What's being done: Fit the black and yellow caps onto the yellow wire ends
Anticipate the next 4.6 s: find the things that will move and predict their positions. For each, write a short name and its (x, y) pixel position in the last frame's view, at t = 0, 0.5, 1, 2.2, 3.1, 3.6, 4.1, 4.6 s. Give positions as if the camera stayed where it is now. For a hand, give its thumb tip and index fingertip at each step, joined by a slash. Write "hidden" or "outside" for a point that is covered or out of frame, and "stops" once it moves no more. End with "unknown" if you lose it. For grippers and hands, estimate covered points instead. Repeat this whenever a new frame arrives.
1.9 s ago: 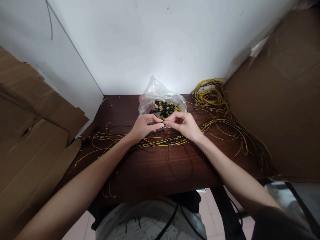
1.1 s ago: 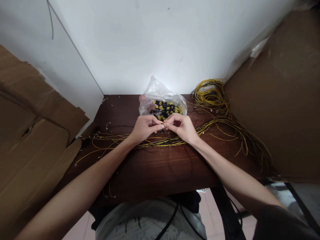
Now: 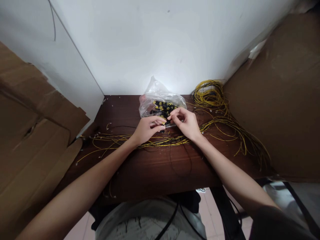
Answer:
right hand: (173, 116)/(171, 116) (172, 118)/(169, 118) (166, 124)/(164, 122) (169, 122)/(164, 122) (167, 122)/(163, 123) (168, 122)/(165, 123) (168, 123)/(167, 124) (169, 123)/(168, 123)

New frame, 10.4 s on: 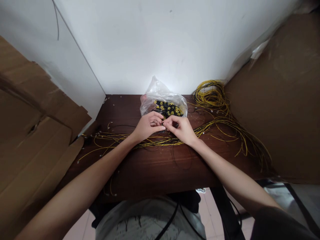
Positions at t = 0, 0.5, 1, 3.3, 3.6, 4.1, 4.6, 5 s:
black and yellow cap: (162, 123) (164, 122) (162, 123) (117, 88) (163, 83) (160, 98) (129, 89) (92, 78)
thin black wire: (191, 161) (191, 161) (191, 161) (188, 65) (175, 86) (171, 95) (176, 107) (157, 88)
left hand: (166, 129)/(163, 120) (166, 126)/(167, 121) (163, 118)/(164, 124) (112, 79)/(116, 89) (165, 72)/(166, 89) (161, 90)/(159, 103) (167, 108)/(157, 122) (85, 42)/(95, 72)
right hand: (164, 124)/(164, 126) (165, 122)/(167, 127) (165, 123)/(168, 131) (252, 60)/(244, 66) (182, 91)/(182, 99) (177, 98)/(179, 104) (185, 101)/(185, 107) (210, 114)/(208, 119)

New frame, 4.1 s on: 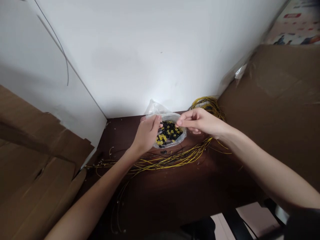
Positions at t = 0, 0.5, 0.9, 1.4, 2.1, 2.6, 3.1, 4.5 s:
black and yellow cap: (161, 124) (132, 121) (99, 118) (128, 120) (113, 118) hidden hidden hidden
thin black wire: (170, 121) (176, 135) (157, 117) (178, 108) (179, 114) (174, 114) (167, 112) (173, 115)
left hand: (161, 117)/(160, 128) (168, 137)/(160, 151) (94, 91)/(102, 113) (131, 111)/(132, 120) (110, 113)/(114, 118) (116, 123)/(113, 126) (133, 121)/(133, 127) (155, 127)/(160, 131)
right hand: (176, 125)/(178, 128) (184, 128)/(184, 132) (209, 133)/(208, 137) (239, 99)/(243, 99) (278, 82)/(277, 81) (216, 112)/(219, 115) (183, 111)/(181, 111) (181, 108)/(182, 111)

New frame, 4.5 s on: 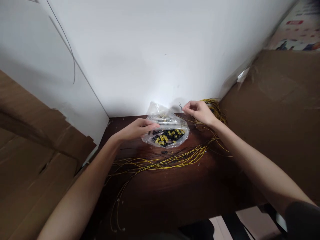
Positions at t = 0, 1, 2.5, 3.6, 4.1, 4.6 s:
black and yellow cap: hidden (127, 119) hidden (124, 130) stops
thin black wire: (175, 116) (168, 118) (173, 121) (169, 124) stops
left hand: (157, 127)/(162, 131) (127, 117)/(131, 119) (125, 124)/(123, 124) (120, 122)/(120, 124) (118, 132)/(123, 130) (121, 134)/(120, 135)
right hand: (183, 109)/(184, 112) (198, 111)/(198, 112) (213, 113)/(214, 113) (197, 115)/(195, 114) (173, 141)/(171, 144) (174, 145)/(172, 148)

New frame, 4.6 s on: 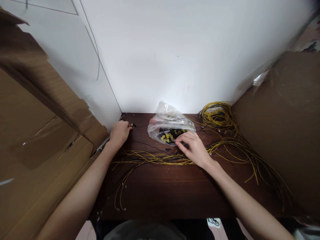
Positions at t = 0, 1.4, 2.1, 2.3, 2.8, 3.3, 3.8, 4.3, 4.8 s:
left hand: (131, 128)/(129, 129) (128, 126)/(131, 121) (130, 126)/(133, 122) (131, 126)/(134, 122) (132, 126)/(136, 123) (133, 126)/(136, 123) (133, 126)/(136, 124) (131, 125)/(134, 124) (132, 126)/(134, 122)
right hand: (178, 143)/(176, 145) (173, 147)/(173, 149) (174, 148)/(172, 150) (174, 148)/(172, 150) (174, 148)/(172, 150) (174, 149)/(172, 150) (174, 148)/(172, 150) (173, 149)/(172, 150) (170, 155)/(168, 153)

